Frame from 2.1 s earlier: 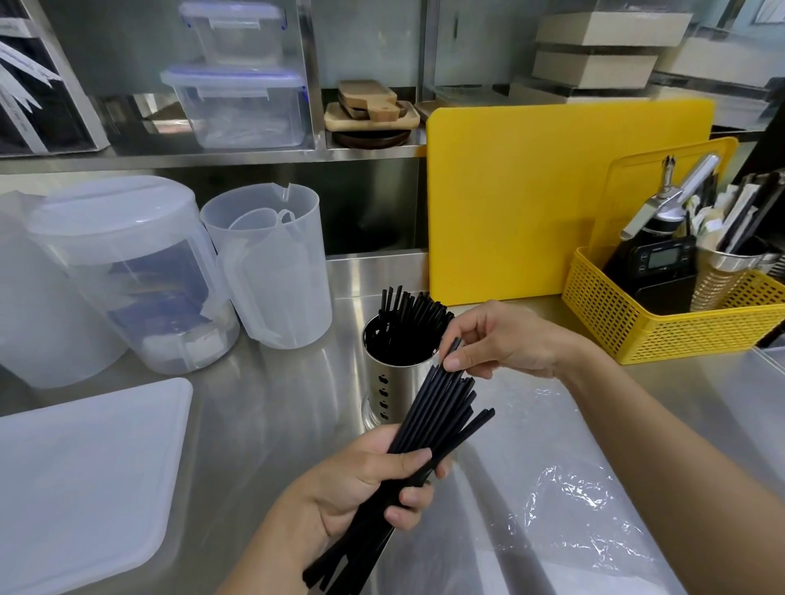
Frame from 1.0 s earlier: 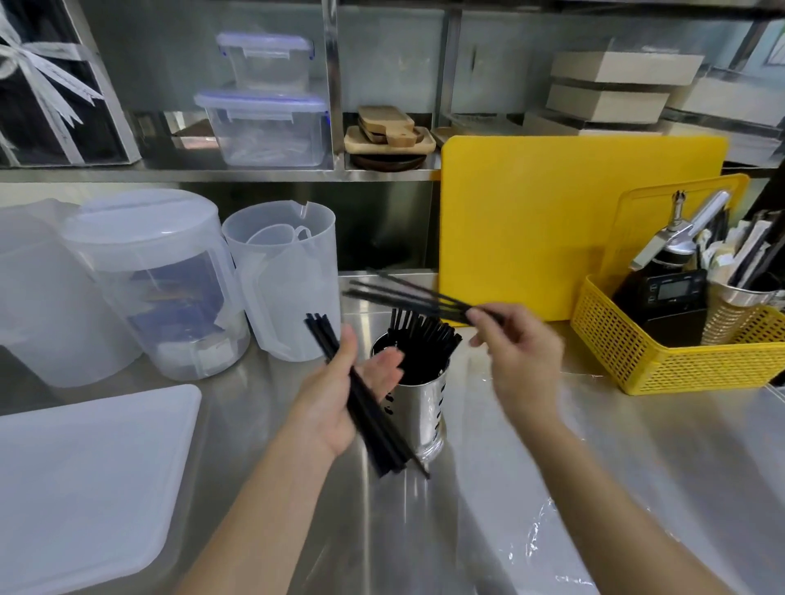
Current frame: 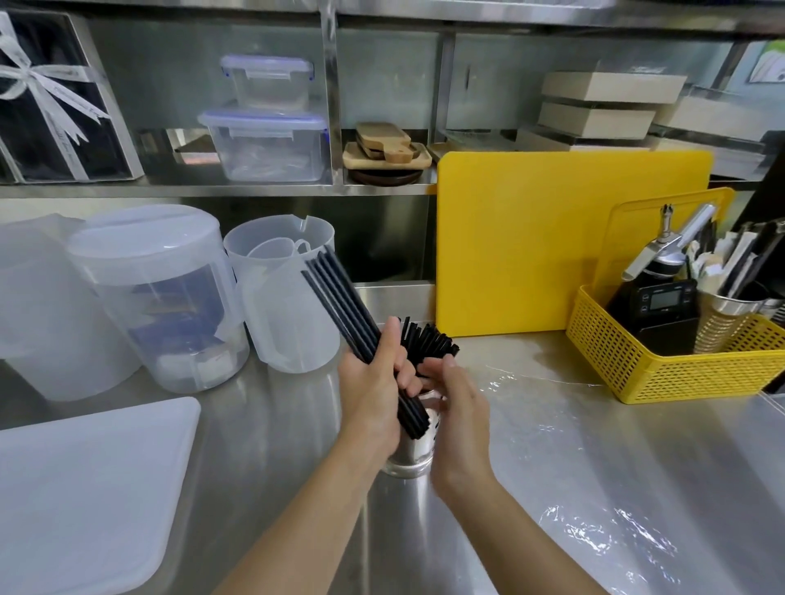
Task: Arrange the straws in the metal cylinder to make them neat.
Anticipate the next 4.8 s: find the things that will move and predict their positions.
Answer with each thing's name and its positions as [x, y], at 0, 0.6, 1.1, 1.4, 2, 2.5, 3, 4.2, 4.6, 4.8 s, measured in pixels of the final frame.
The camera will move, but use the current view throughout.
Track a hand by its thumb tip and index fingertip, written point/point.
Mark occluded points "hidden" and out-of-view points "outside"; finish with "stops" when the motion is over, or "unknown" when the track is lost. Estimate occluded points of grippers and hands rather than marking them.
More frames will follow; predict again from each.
bundle of black straws: [365, 341] [465, 326] [441, 337] hidden hidden hidden hidden hidden hidden hidden
bundle of black straws: hidden hidden hidden hidden hidden [409, 339] [395, 324] [385, 309] [396, 307] [397, 334]
left hand: [403, 317]/[396, 341] [489, 400]/[470, 365] [327, 358]/[330, 370] [329, 360]/[333, 372] [398, 320]/[395, 310] [427, 337]/[426, 341] [406, 284]/[411, 290] [383, 245]/[390, 255] [408, 265]/[416, 275] [421, 296]/[431, 312]
right hand: [440, 355]/[416, 363] [433, 285]/[462, 298] [416, 319]/[426, 328] [415, 327]/[426, 316] [499, 307]/[497, 308] [493, 341]/[486, 341] [495, 342]/[487, 340] [382, 328]/[387, 349] [430, 324]/[406, 336] [434, 301]/[420, 306]

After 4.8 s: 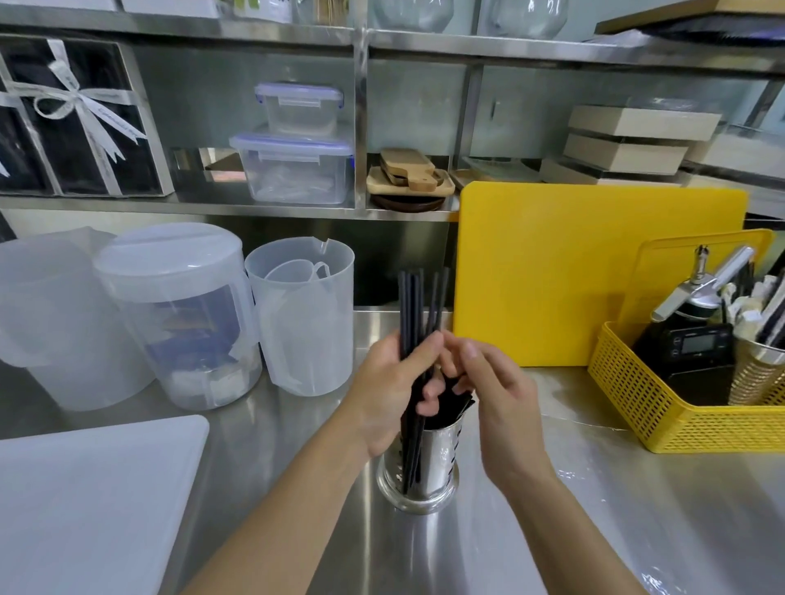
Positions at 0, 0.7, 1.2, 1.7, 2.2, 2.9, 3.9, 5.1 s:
bundle of black straws: [416, 374] [419, 437] [416, 445] [397, 458] [397, 470] [399, 443] [398, 471] [382, 419]
left hand: [443, 336]/[452, 353] [459, 398]/[477, 394] [448, 405]/[466, 400] [436, 418]/[459, 414] [444, 433]/[463, 436] [422, 415]/[440, 403] [422, 411]/[435, 430] [365, 362]/[372, 361]
right hand: [457, 343]/[441, 346] [441, 359]/[435, 379] [440, 363]/[442, 390] [514, 344]/[501, 358] [429, 386]/[435, 405] [401, 387]/[433, 417] [460, 374]/[465, 400] [396, 471]/[381, 425]

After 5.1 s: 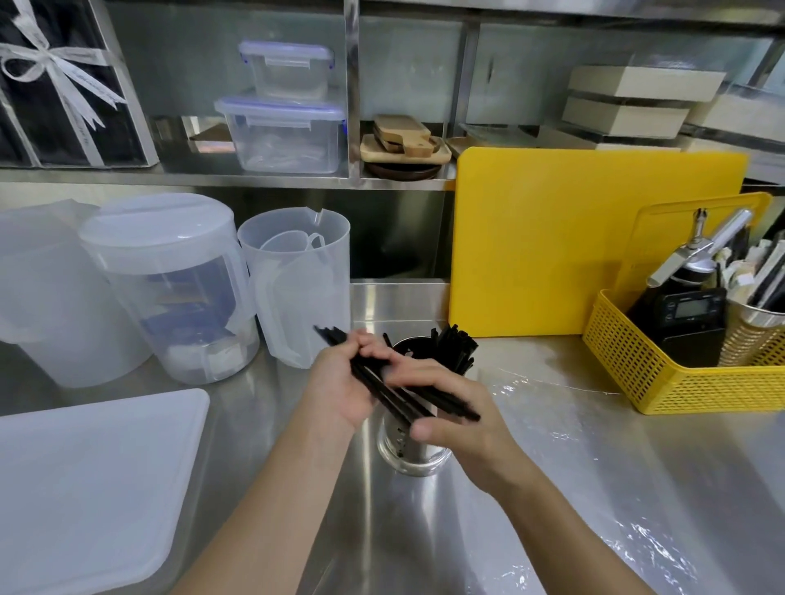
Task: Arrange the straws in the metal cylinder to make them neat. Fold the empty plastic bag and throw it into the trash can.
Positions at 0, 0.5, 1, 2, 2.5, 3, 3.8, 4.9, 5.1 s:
bundle of black straws: [384, 383] [375, 319] [448, 299] hidden hidden hidden hidden hidden hidden
clear plastic bag: [577, 485] [577, 485] [577, 485] [577, 485] [577, 485] [577, 485] [769, 559] outside [764, 532]
left hand: [364, 329]/[371, 328] [390, 278]/[398, 315] [463, 321]/[465, 326] [351, 366]/[359, 373] [463, 479]/[452, 484] [502, 444]/[456, 445] [569, 497]/[539, 481] [572, 505]/[562, 481] [555, 484]/[585, 466]
right hand: [400, 429]/[383, 387] [447, 353]/[412, 351] [399, 261]/[441, 286] [457, 315]/[479, 321] [593, 418]/[616, 423] [641, 475]/[665, 489] [699, 513]/[704, 510] [753, 508]/[748, 515] [741, 479]/[717, 443]

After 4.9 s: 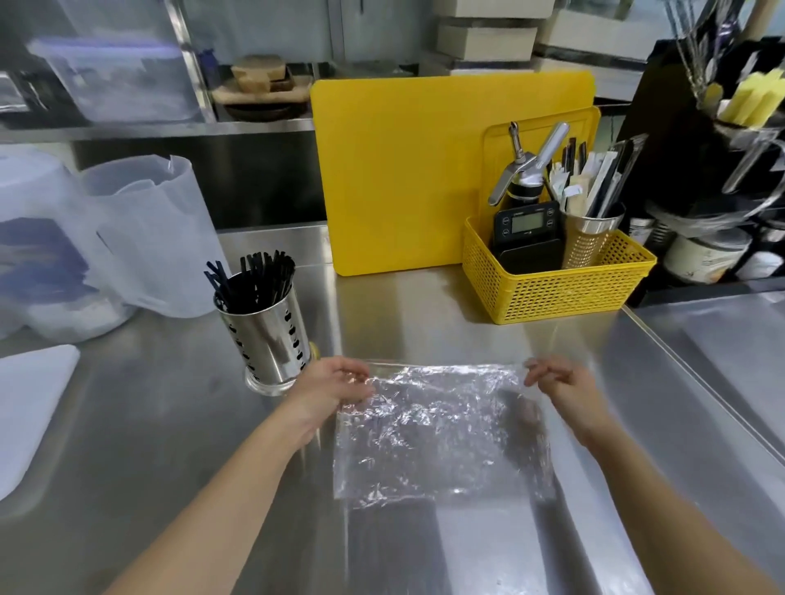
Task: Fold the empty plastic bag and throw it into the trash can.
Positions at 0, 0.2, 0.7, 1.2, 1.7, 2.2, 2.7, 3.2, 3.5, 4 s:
clear plastic bag: [442, 429] [435, 368] [392, 371] [409, 383] [423, 465] [381, 500] [465, 466] outside outside outside
left hand: [376, 394]/[373, 377] [362, 378]/[373, 357] [368, 318]/[343, 259] [380, 358]/[371, 365] [348, 417]/[358, 413] [340, 488]/[355, 449] [374, 525]/[381, 429] outside outside outside
right hand: [537, 380]/[525, 384] [517, 356]/[509, 330] [450, 352]/[451, 352] [457, 363]/[457, 361] [484, 436]/[471, 433] [452, 499]/[447, 456] [493, 557]/[504, 558] outside outside outside

